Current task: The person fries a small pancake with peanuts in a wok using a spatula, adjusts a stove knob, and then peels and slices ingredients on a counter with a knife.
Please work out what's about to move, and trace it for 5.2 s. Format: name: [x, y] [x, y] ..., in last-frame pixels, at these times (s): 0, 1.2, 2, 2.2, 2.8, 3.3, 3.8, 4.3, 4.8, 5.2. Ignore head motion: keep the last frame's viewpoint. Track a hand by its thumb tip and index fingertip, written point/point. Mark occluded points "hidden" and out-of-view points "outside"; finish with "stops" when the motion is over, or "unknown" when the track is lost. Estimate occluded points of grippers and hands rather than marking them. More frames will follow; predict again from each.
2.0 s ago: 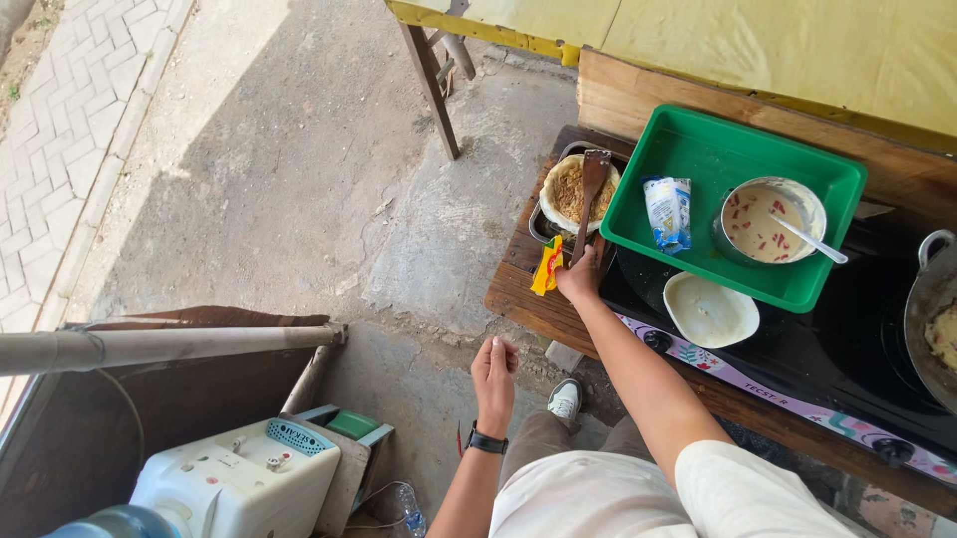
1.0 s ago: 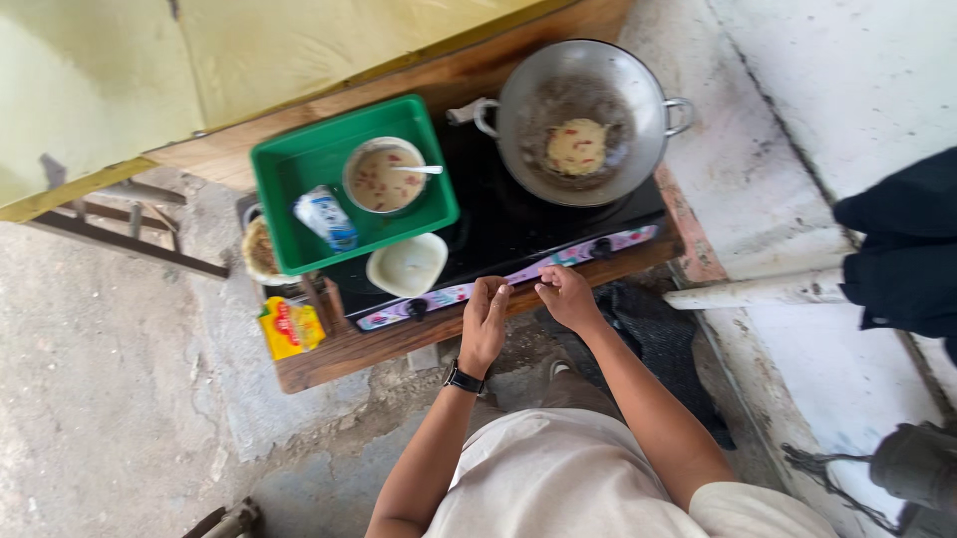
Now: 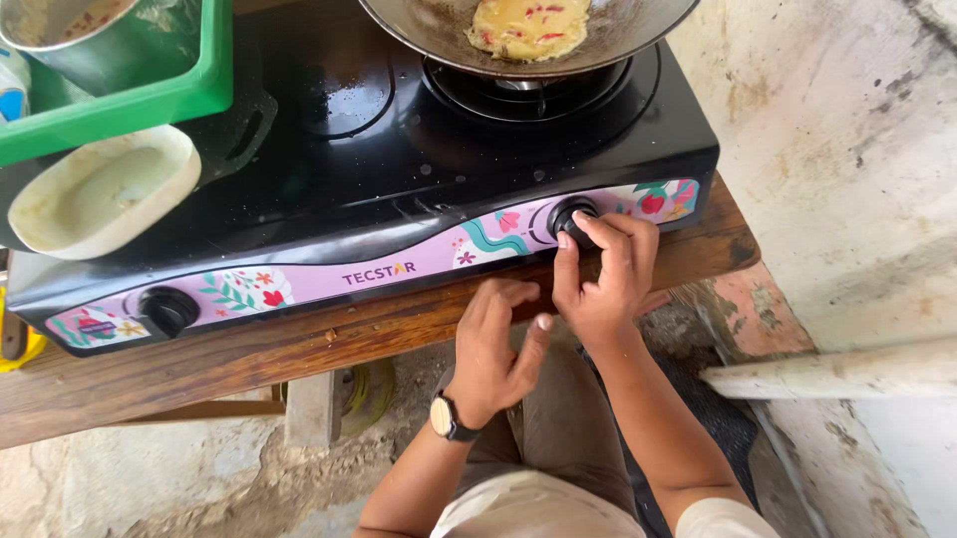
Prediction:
black stove knob: [573, 220] [580, 232] [579, 232] [577, 233] [570, 234] [598, 207] [598, 207] hidden hidden hidden
left hand: [545, 315]/[531, 289] [552, 343]/[541, 315] [547, 346]/[540, 314] [546, 347]/[536, 314] [539, 336]/[529, 304] [545, 423]/[491, 353] unknown
right hand: [567, 232]/[582, 216] [574, 245]/[594, 238] [572, 245]/[596, 239] [570, 245]/[594, 241] [564, 246]/[588, 237] [617, 364]/[638, 298] unknown

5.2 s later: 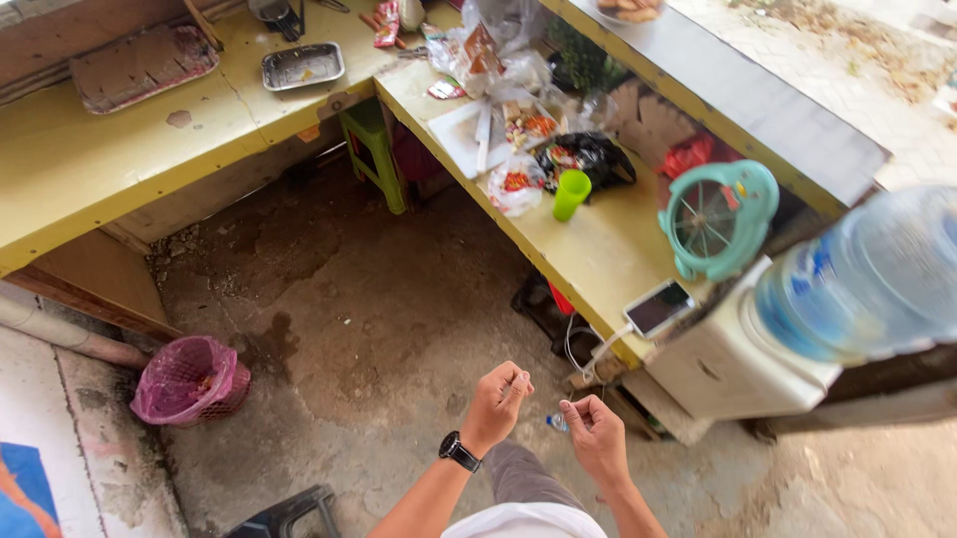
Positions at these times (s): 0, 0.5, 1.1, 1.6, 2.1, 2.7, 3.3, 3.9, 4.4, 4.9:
white-handled kitchen knife: [483, 136] [483, 136] [483, 136] [491, 90] [518, 100] [535, 129] [517, 111] [517, 110] [521, 116] [521, 119]
red seasoning packet: hidden [585, 165] [585, 165] [585, 165] [585, 165] hidden hidden hidden hidden [512, 13]
left hand: [524, 374]/[525, 389] [410, 214]/[411, 231] [395, 55]/[395, 62] [447, 9]/[443, 13] [498, 27]/[503, 21] [524, 40]/[536, 27] [525, 47]/[538, 37] [522, 48]/[538, 39] [529, 18]/[540, 11] [480, 47]/[496, 42]
right hand: [564, 403]/[568, 416] [478, 216]/[484, 212] [448, 105]/[465, 90] [468, 58]/[482, 44] [501, 37]/[514, 37] [513, 54]/[518, 60] [494, 47]/[501, 53] stops

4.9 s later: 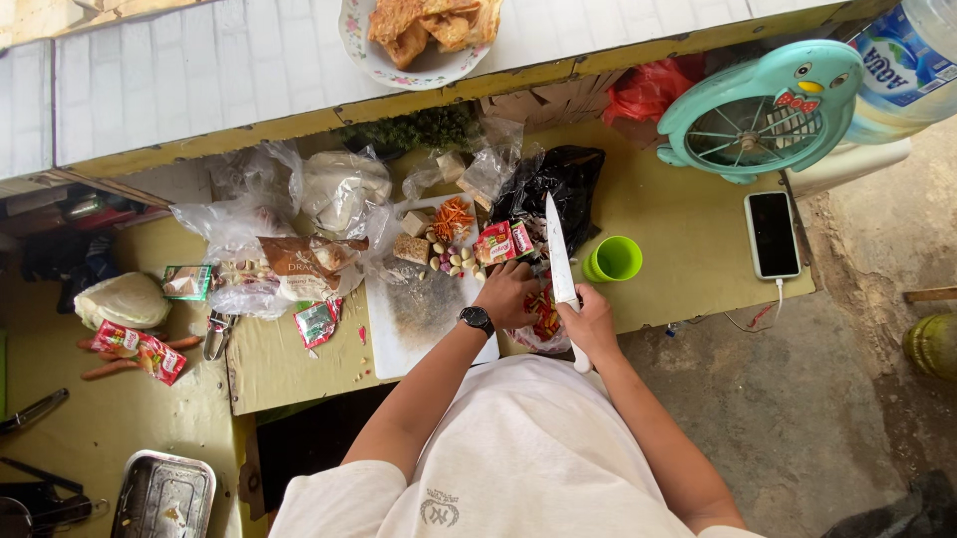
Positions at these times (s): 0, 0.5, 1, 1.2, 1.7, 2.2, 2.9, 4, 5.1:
white-handled kitchen knife: [564, 276] [564, 278] [554, 281] [542, 272] [453, 258] [421, 264] [437, 259] [474, 290] [454, 293]
red seasoning packet: [504, 242] [528, 233] stops
garlic clove: hidden hidden hidden hidden hidden hidden [229, 237] [464, 295] [461, 301]
left hand: [532, 317]/[534, 292] [527, 286]/[529, 273] [466, 278]/[460, 259] [437, 275]/[429, 258] [276, 251]/[270, 242] [267, 229]/[255, 218] [243, 225]/[230, 221] [461, 285]/[459, 279] [462, 301]/[459, 299]
right hand: [560, 304]/[563, 298] [562, 307]/[564, 298] [553, 307]/[555, 300] [541, 302]/[544, 297] [453, 291]/[458, 288] [421, 296]/[426, 294] [436, 291]/[441, 288] [486, 307]/[487, 291] [470, 312]/[461, 291]

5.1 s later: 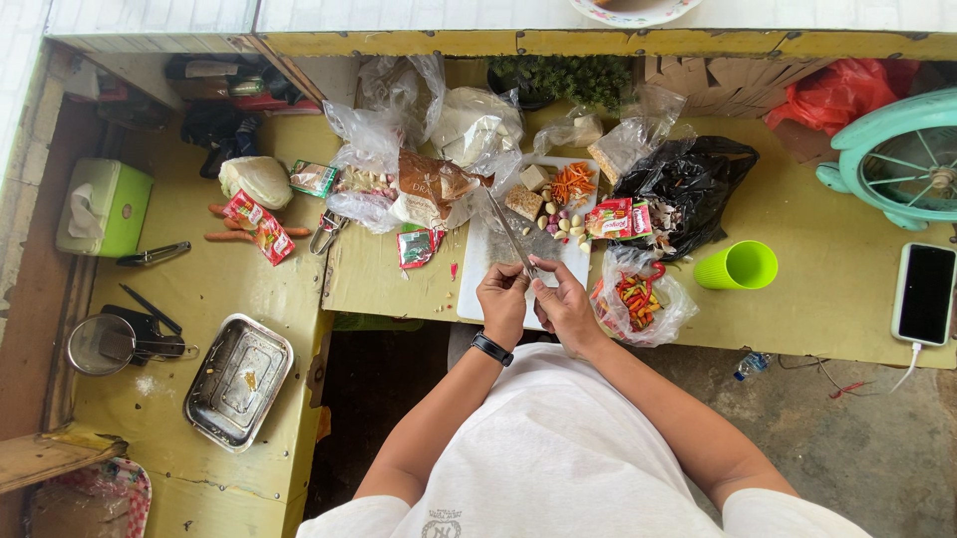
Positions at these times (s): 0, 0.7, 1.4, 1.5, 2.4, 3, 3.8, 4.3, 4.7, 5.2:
white-handled kitchen knife: [523, 260] [532, 279] [543, 261] [543, 260] [545, 261] [547, 263] [533, 263] [535, 265] [543, 263] [554, 264]
left hand: [526, 273]/[523, 270] [532, 272]/[529, 276] [519, 262]/[528, 258] [522, 263]/[525, 261] [533, 275]/[533, 262] [536, 277]/[541, 270] [521, 266]/[526, 258] [519, 264]/[525, 256] [518, 262]/[516, 251] [524, 259]/[524, 251]
right hand: [535, 283]/[529, 261] [541, 275]/[530, 269] [556, 265]/[546, 275] [556, 267]/[547, 272] [555, 272]/[545, 273] [555, 273]/[544, 270] [542, 285]/[535, 256] [539, 281]/[528, 259] [553, 266]/[540, 277] [566, 265]/[552, 272]

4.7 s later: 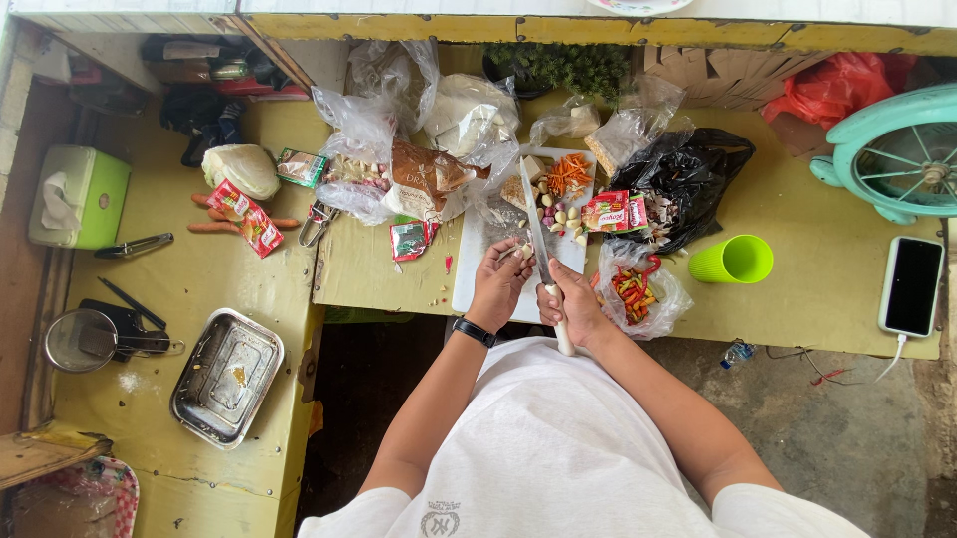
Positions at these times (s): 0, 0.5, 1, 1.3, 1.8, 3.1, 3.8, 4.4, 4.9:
white-handled kitchen knife: [543, 257] [555, 258] [570, 256] [629, 253] [662, 246] [542, 237] [500, 274] [495, 251] [488, 240]
garlic clove: hidden hidden hidden hidden hidden hidden hidden [332, 150] [435, 198]
left hand: [518, 253]/[516, 242] [524, 250]/[524, 242] [527, 251]/[525, 240] [526, 262]/[529, 255] [526, 269]/[519, 262] [364, 166]/[363, 155] [377, 167]/[373, 151] [342, 148]/[332, 140] [442, 195]/[442, 186]
right hand: [553, 260]/[539, 271] [566, 261]/[551, 267] [579, 259]/[562, 252] [635, 241]/[631, 228] [663, 253]/[652, 243] [545, 254]/[531, 240] [500, 283]/[492, 273] [494, 259]/[485, 252] [489, 254]/[480, 243]

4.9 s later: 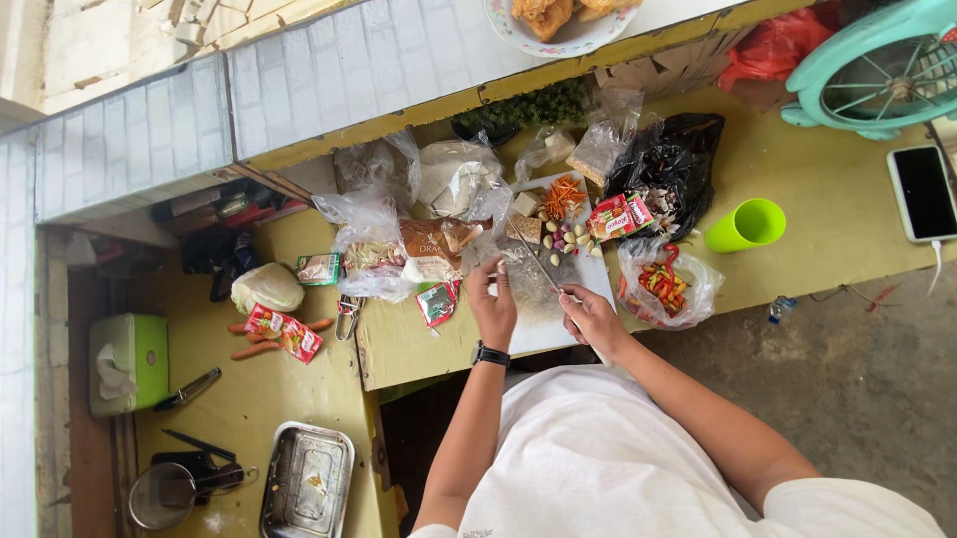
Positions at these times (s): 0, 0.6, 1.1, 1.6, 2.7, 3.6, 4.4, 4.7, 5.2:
white-handled kitchen knife: [556, 287] [577, 275] [585, 274] [581, 278] [595, 285] [597, 288] [584, 285] [588, 282] [598, 274]
garlic clove: [498, 271] [558, 280] [563, 277] [578, 287] [592, 286] [591, 282] [592, 297] [595, 294] [586, 273]
left hand: [503, 266]/[500, 258] [572, 274]/[568, 267] [566, 274]/[565, 267] [572, 283]/[572, 281] [578, 285]/[580, 282] [584, 287]/[584, 287] [584, 286]/[582, 286] [591, 289]/[587, 284] [580, 280]/[580, 274]
right hand: [563, 298]/[550, 293] [590, 296]/[582, 266] [593, 293]/[581, 266] [597, 296]/[583, 275] [605, 287]/[594, 286] [604, 289]/[583, 280] [596, 303]/[584, 271] [600, 300]/[588, 272] [613, 281]/[592, 288]

